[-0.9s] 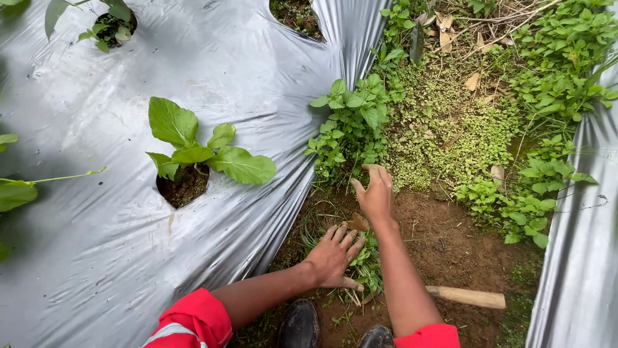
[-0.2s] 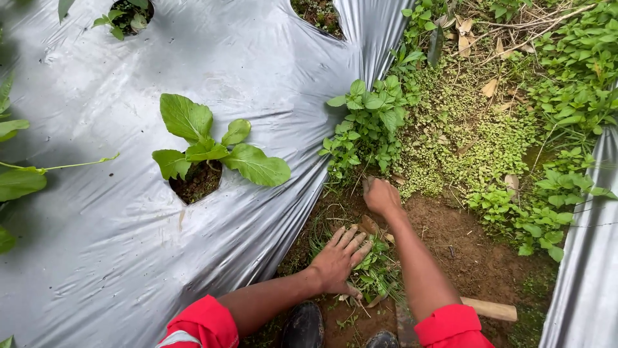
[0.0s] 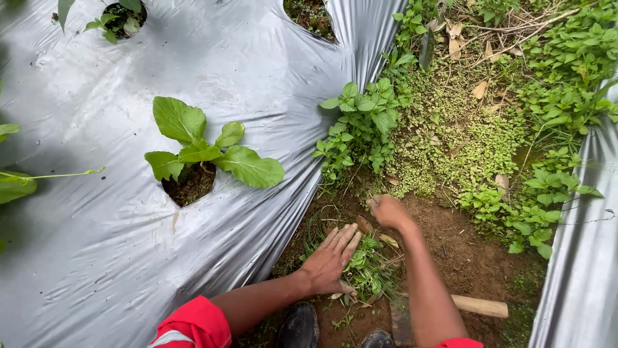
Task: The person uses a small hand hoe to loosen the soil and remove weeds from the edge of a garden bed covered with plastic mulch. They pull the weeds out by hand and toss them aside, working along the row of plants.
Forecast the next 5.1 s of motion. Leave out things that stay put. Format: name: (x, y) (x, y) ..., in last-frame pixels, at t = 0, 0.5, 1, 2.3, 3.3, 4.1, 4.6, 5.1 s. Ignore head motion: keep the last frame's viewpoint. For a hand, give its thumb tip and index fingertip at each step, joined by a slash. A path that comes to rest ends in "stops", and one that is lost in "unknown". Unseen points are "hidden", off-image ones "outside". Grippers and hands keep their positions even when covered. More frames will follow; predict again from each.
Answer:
right hand: (367, 202)/(375, 214) (351, 194)/(361, 180) (354, 180)/(356, 176) (340, 177)/(355, 169) (342, 182)/(348, 177) (338, 177)/(355, 175) (327, 183)/(345, 178) (349, 175)/(354, 171)

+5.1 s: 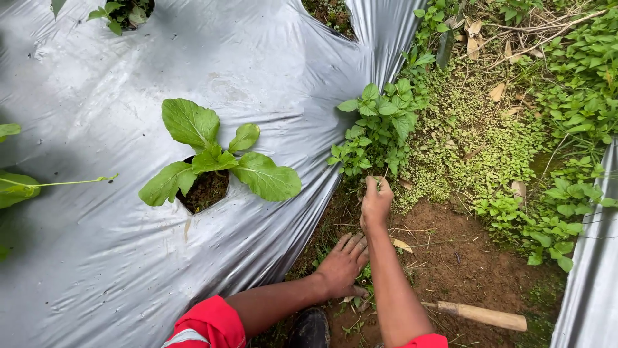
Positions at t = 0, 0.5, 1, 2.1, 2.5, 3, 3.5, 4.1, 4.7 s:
small bunch of leafy weeds: (351, 168) (354, 165) (371, 184) (377, 181) (376, 172) (379, 183) (390, 207) (370, 262) (374, 265)
right hand: (364, 179)/(368, 175) (348, 170)/(354, 164) (381, 175)/(383, 170) (368, 172)/(372, 179) (359, 169)/(365, 184) (365, 178)/(361, 176) (388, 198)/(387, 210) (369, 271)/(366, 273) (365, 175)/(369, 168)

